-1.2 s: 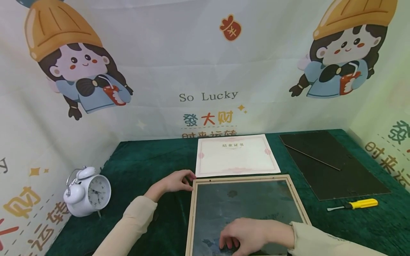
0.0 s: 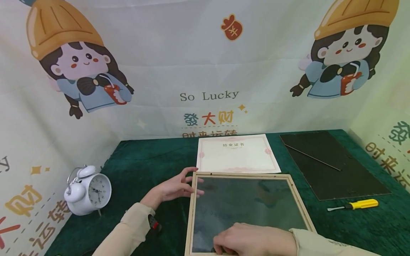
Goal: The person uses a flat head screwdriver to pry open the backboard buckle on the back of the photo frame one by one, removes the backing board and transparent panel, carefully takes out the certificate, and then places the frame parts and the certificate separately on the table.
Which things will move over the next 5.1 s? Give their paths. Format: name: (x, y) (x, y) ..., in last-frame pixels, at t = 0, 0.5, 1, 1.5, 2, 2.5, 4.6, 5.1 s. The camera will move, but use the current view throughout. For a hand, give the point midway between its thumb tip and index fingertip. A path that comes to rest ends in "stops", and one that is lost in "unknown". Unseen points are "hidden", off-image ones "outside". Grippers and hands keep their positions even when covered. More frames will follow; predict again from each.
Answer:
transparent plastic panel: (247, 211) (248, 213) (248, 213) (248, 213) (262, 212) (288, 194) (311, 169) (277, 155)
left hand: (193, 174) (195, 176) (196, 176) (196, 177) (195, 179) (196, 181) (195, 198) (194, 227)
right hand: (213, 250) (216, 249) (196, 231) (192, 224) (207, 197) (259, 167) (369, 155) (323, 154)

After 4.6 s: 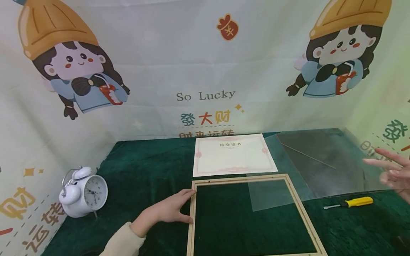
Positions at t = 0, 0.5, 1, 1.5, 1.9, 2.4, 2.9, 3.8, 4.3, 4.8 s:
transparent plastic panel: (307, 168) (273, 154) (231, 155) (202, 153) (184, 153) (171, 156) (162, 158) (157, 158) (156, 158) (151, 158)
left hand: (192, 198) (191, 227) (192, 231) stops
right hand: (363, 154) (319, 153) (270, 146) (234, 144) (214, 146) (197, 151) (193, 158) (185, 161) (183, 159) (179, 161)

